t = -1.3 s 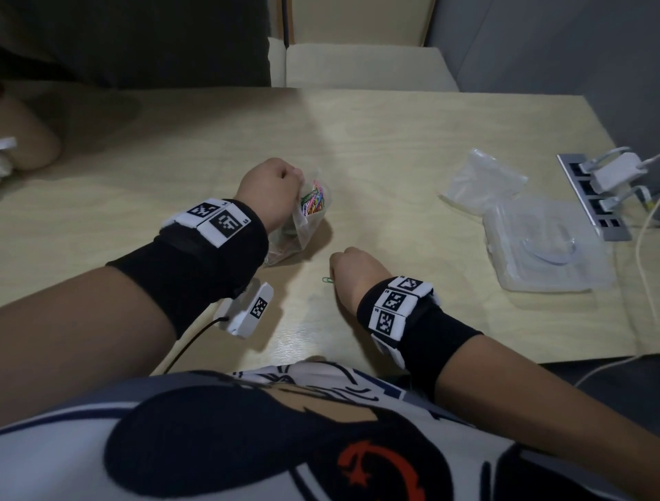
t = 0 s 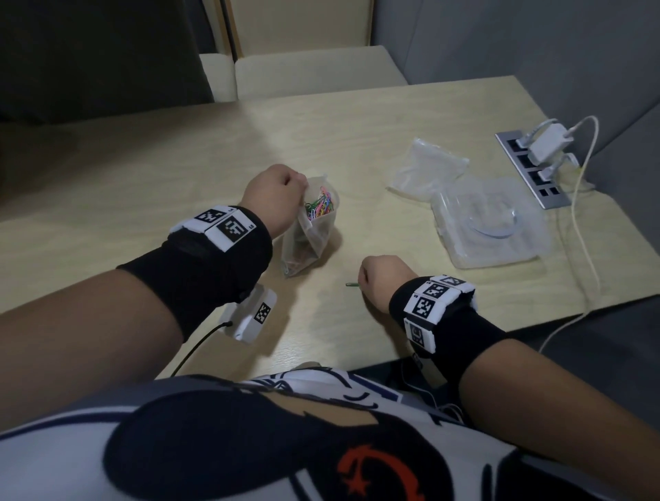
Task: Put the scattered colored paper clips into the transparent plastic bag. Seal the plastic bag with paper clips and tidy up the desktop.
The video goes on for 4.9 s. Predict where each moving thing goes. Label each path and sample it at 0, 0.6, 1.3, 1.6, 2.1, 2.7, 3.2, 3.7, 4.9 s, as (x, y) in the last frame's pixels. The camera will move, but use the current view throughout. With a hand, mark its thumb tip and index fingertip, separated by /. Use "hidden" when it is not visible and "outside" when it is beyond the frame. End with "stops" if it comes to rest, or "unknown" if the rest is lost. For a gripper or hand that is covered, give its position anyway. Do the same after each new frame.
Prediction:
green paper clip: (353, 284) (423, 188) hidden hidden hidden hidden hidden hidden hidden
clear zip bag of colored paper clips: (311, 227) (405, 246) (418, 246) (424, 236) (419, 244) (413, 235) (406, 208) (333, 192) (329, 196)
empty clear plastic bag: (427, 171) (427, 171) (427, 171) (427, 171) (427, 171) (427, 171) (427, 171) (427, 171) (410, 188)
clear container lid with blue handle: (493, 218) (493, 218) (493, 218) (493, 218) (493, 218) (493, 218) (493, 218) (493, 218) (465, 228)
left hand: (302, 175)/(305, 190) (398, 186)/(402, 200) (429, 193)/(421, 200) (414, 209)/(415, 209) (452, 212)/(442, 193) (443, 199)/(436, 194) (378, 170)/(380, 172) (351, 188)/(349, 181) (413, 203)/(412, 203)
right hand: (369, 277)/(367, 282) (424, 198)/(433, 197) (454, 210)/(455, 214) (463, 206)/(470, 213) (455, 215)/(475, 203) (451, 202)/(470, 192) (457, 166)/(463, 158) (418, 206)/(414, 219) (471, 250)/(479, 216)

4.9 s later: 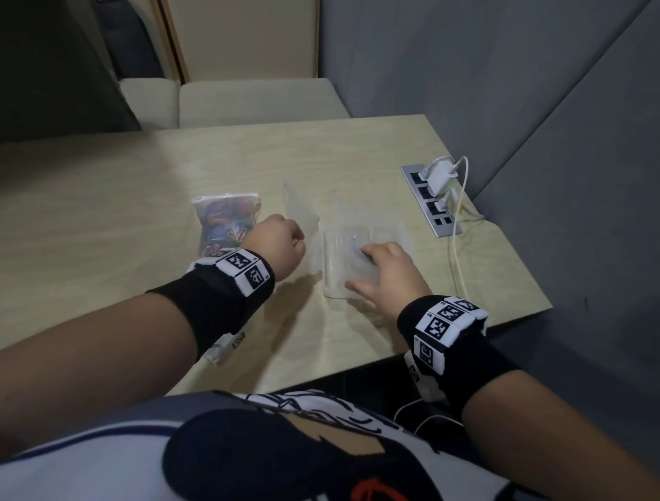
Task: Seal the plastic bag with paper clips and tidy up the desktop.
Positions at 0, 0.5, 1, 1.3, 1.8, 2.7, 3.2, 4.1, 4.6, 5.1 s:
empty clear plastic bag: (302, 220) (344, 242) (339, 246) (339, 246) hidden hidden hidden hidden hidden hidden
clear container lid with blue handle: (367, 255) (385, 218) (374, 223) (366, 227) (347, 254) (353, 249) (352, 255) (351, 260) stops
clear plastic container: (359, 267) (347, 256) (347, 256) (347, 256) (345, 262) (353, 256) (352, 262) stops
left hand: (295, 236)/(300, 235) (333, 260)/(335, 246) (345, 288)/(336, 275) (335, 266)/(330, 251) (317, 249)/(296, 224) (320, 236)/(315, 217) (321, 236)/(315, 219) (319, 225)/(313, 226) (311, 236)/(308, 234) (309, 242)/(303, 251)
right hand: (348, 280)/(361, 247) (375, 253)/(389, 227) (363, 261)/(377, 231) (354, 265)/(370, 232) (336, 285)/(339, 256) (387, 261)/(398, 249) (397, 263)/(406, 239) (404, 247)/(401, 240) (397, 249)/(398, 240) (401, 246)/(403, 247)

